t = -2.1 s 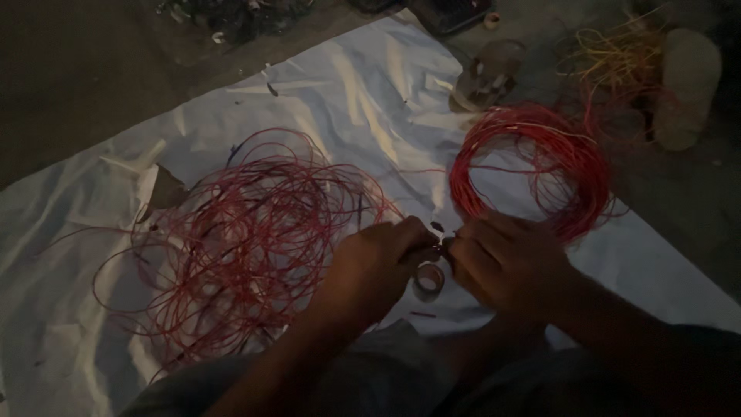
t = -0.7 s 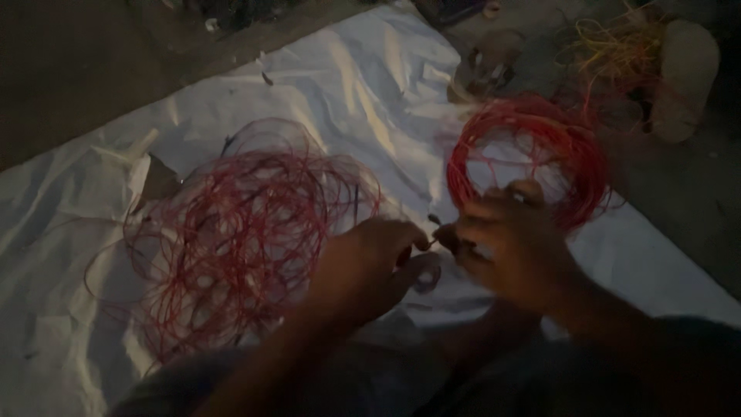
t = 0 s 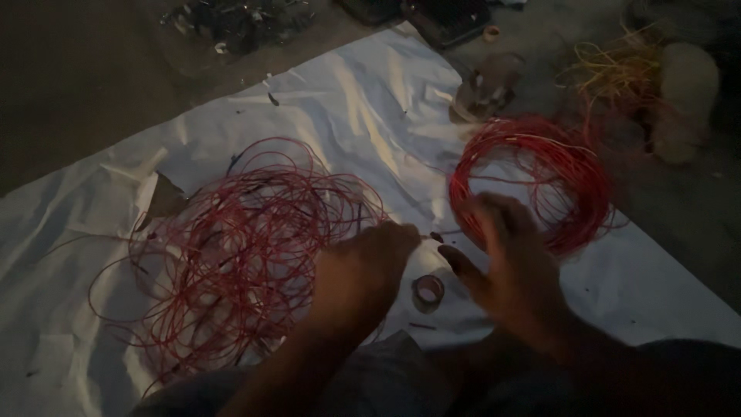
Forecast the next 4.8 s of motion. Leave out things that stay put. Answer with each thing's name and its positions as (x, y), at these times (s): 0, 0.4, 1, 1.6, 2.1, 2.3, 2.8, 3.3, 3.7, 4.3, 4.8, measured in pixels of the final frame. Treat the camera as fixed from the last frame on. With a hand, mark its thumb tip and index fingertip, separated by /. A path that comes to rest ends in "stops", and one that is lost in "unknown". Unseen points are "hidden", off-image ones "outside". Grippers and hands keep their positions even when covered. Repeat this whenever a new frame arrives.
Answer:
blue electrical tape roll: (428, 292) (430, 300) (415, 238) (434, 249) (421, 263) (435, 277) (439, 258) (457, 266) (428, 234) (439, 273) (472, 241)
long thin red wire: (424, 236) (400, 224) (405, 240) (400, 234) (434, 252) (423, 248) (434, 247) (427, 257) (431, 258) (432, 253) (445, 259)
left hand: (406, 249)/(418, 232) (387, 240)/(386, 229) (408, 237)/(393, 183) (389, 246)/(391, 240) (401, 261)/(410, 224) (416, 254)/(415, 250) (414, 274)/(428, 242) (420, 274)/(416, 265) (420, 273)/(411, 265) (421, 262)/(411, 259) (427, 291)/(426, 278)
right hand: (454, 251)/(472, 202) (437, 317)/(433, 301) (433, 255)/(422, 240) (474, 233)/(453, 243) (459, 283)/(445, 264) (453, 284)/(436, 240) (451, 246)/(436, 228) (452, 264)/(438, 244) (457, 256)/(438, 236) (462, 284)/(443, 248) (464, 228)/(456, 218)

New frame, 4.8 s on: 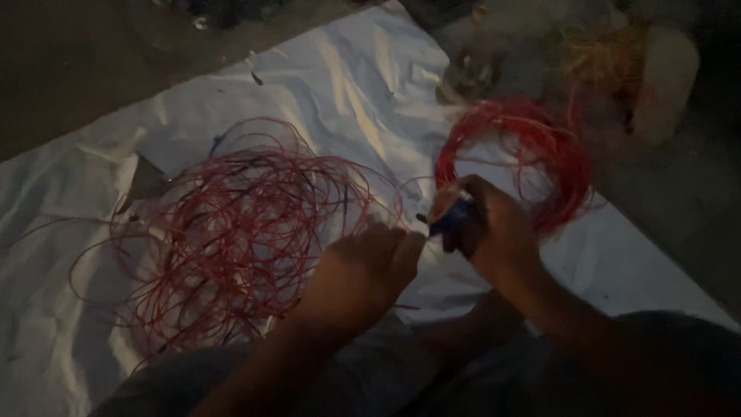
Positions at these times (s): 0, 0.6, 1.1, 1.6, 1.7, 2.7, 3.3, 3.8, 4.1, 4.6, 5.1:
blue electrical tape roll: (452, 219) (451, 229) (419, 252) (413, 258) (404, 241) (385, 220) (419, 280) (397, 262) (403, 261) (396, 251) (377, 220)
long thin red wire: (425, 236) (426, 244) (411, 230) (416, 236) (417, 244) (409, 243) (432, 251) (391, 238) (417, 247) (389, 229) (396, 241)
left hand: (407, 267)/(406, 255) (407, 271)/(408, 257) (390, 247)/(391, 235) (397, 260)/(400, 241) (392, 246)/(392, 248) (377, 222)/(380, 218) (409, 271)/(425, 242) (377, 231)/(384, 200) (409, 252)/(409, 231) (380, 238)/(387, 212) (371, 222)/(377, 212)
right hand: (445, 208)/(438, 198) (445, 234)/(439, 238) (441, 243)/(429, 226) (435, 262)/(434, 243) (430, 265)/(432, 251) (423, 261)/(421, 246) (439, 262)/(434, 261) (433, 253)/(421, 240) (430, 266)/(426, 260) (419, 237)/(413, 222) (405, 256)/(401, 235)

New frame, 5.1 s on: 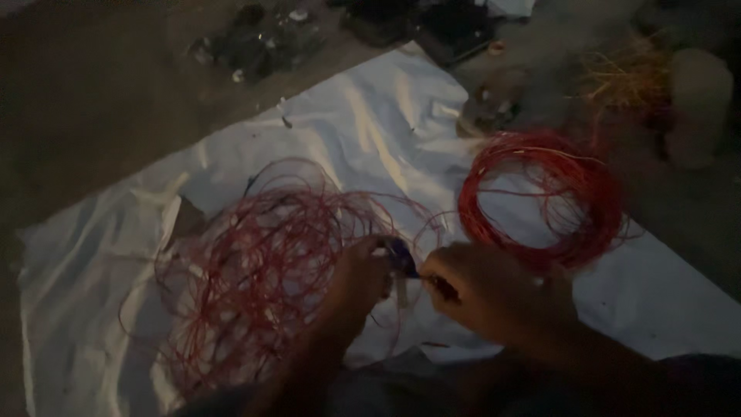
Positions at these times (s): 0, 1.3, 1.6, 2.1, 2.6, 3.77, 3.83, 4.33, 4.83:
blue electrical tape roll: (401, 256) (409, 253) (418, 278) (405, 267) (432, 293) hidden hidden (439, 329) (439, 329)
long thin red wire: (419, 277) (425, 276) (428, 265) (422, 287) (444, 273) (414, 248) (426, 245) (424, 248) (327, 182)
left hand: (394, 258)/(400, 248) (398, 254)/(396, 276) (402, 268)/(402, 238) (402, 271)/(402, 289) (420, 284)/(417, 283) (395, 265)/(399, 271) (404, 267)/(407, 273) (420, 270)/(415, 265) (137, 225)/(160, 226)
right hand: (428, 294)/(423, 272) (436, 286)/(438, 286) (447, 286)/(437, 267) (435, 299)/(431, 282) (457, 268)/(451, 245) (445, 316)/(449, 307) (446, 321)/(451, 311) (454, 266)/(455, 217) (590, 191)/(585, 194)

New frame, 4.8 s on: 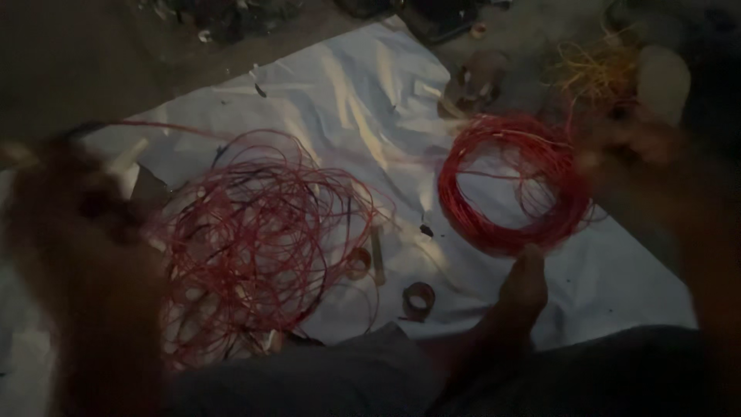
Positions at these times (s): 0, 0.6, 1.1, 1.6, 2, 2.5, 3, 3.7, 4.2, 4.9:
long thin red wire: (313, 148) (437, 246) (391, 217) (366, 174) (418, 255) (403, 229) (373, 170) (425, 265) (395, 184) (413, 188)
left hand: (93, 184)/(121, 188) (393, 261)/(407, 238) (319, 223)/(293, 170) (217, 172)/(223, 172) (386, 262)/(391, 262) (334, 222)/(318, 203) (242, 186)/(243, 189) (397, 266)/(390, 268) (327, 204)/(323, 207) (334, 204)/(324, 214)
right hand: (571, 172)/(565, 175) (453, 252)/(454, 233) (467, 232)/(467, 226) (514, 189)/(506, 194) (453, 257)/(450, 253) (461, 249)/(464, 242) (519, 182)/(513, 181) (404, 231)/(414, 241) (564, 146)/(549, 159) (567, 142)/(557, 147)

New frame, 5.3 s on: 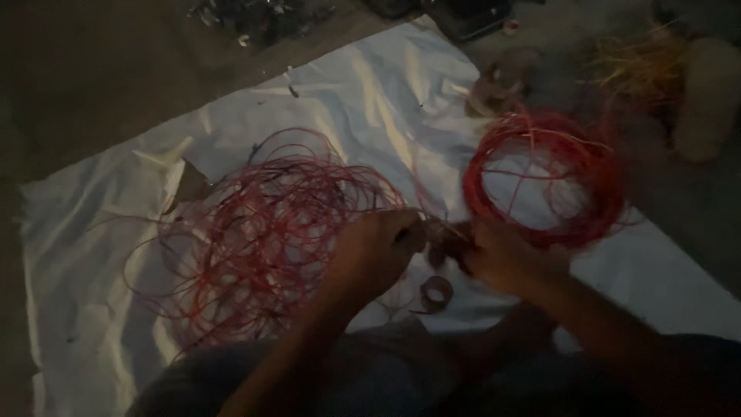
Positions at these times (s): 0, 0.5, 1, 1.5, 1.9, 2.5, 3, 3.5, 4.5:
long thin red wire: (430, 219) (415, 179) (456, 241) (398, 162) (449, 195) (435, 215) (423, 191) (464, 235) (429, 169)
left hand: (424, 229)/(415, 243) (352, 189)/(346, 200) (435, 245)/(412, 257) (232, 188)/(219, 180) (401, 233)/(383, 203) (380, 224)/(384, 227) (330, 183)/(320, 153) (420, 243)/(430, 225) (298, 183)/(297, 183)
right hand: (451, 242)/(445, 243) (579, 146)/(560, 141) (481, 224)/(461, 218) (559, 148)/(536, 158) (493, 207)/(493, 208) (505, 199)/(489, 199) (516, 183)/(504, 194) (497, 218)/(486, 221) (532, 175)/(527, 181)

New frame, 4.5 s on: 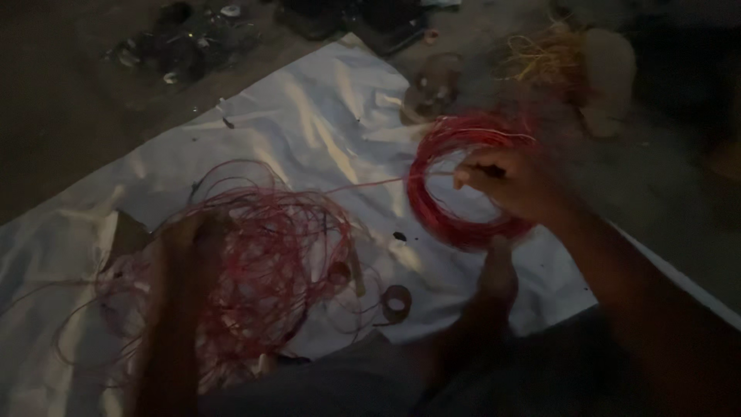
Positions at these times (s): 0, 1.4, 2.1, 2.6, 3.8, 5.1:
long thin red wire: (365, 184) (349, 173) (366, 231) (386, 241) (386, 246) (387, 275)
left hand: (236, 218)/(237, 216) (199, 213)/(207, 215) (320, 233)/(322, 225) (391, 265)/(380, 235) (381, 261)/(378, 251) (371, 280)/(378, 265)
right hand: (460, 177)/(458, 183) (475, 156)/(470, 160) (415, 238)/(404, 230) (399, 252)/(391, 235) (401, 254)/(396, 245) (403, 276)/(406, 269)

